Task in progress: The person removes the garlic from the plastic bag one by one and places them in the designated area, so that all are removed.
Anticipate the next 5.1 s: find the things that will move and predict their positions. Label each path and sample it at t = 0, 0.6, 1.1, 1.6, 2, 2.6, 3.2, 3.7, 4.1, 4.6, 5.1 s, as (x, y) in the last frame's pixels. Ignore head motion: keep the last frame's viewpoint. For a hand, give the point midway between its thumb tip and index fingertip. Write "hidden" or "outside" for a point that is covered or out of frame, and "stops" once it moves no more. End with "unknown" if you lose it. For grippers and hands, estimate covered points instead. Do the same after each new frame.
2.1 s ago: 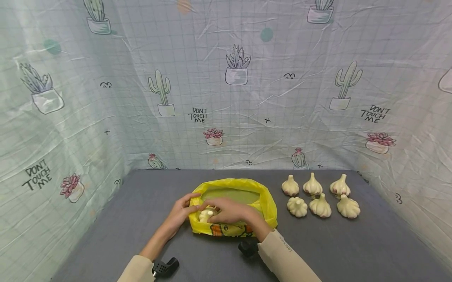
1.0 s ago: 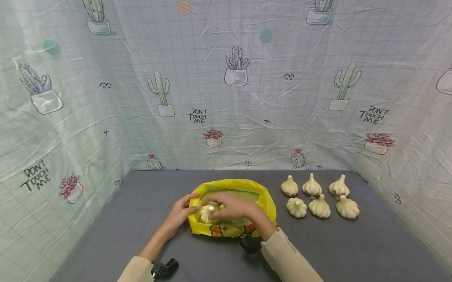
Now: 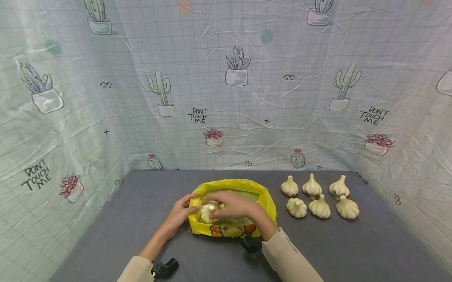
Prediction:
white garlic bulb: (210, 211) (213, 208) (218, 202) (221, 199) (223, 198) (224, 196) (228, 192) (230, 190) (240, 189) (255, 189) (272, 191)
right hand: (204, 212) (206, 208) (211, 202) (215, 198) (217, 196) (219, 195) (223, 191) (225, 189) (234, 189) (250, 187) (268, 188)

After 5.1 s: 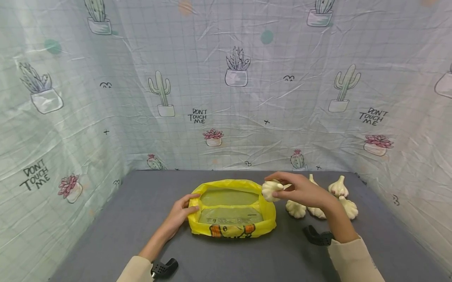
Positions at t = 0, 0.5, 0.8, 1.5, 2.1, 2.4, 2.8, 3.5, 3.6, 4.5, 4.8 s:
white garlic bulb: (272, 191) (283, 197) (288, 203) (302, 216) (305, 227) (304, 228) (304, 229) (304, 230) stops
right hand: (267, 188) (278, 194) (284, 199) (299, 212) (300, 223) (300, 223) (301, 227) (303, 231) stops

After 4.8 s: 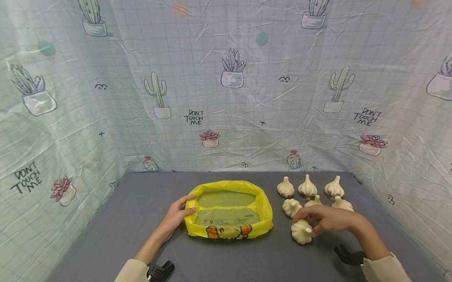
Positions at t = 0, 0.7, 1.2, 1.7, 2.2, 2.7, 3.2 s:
right hand: (302, 231) (307, 228) (306, 222) (306, 218) stops

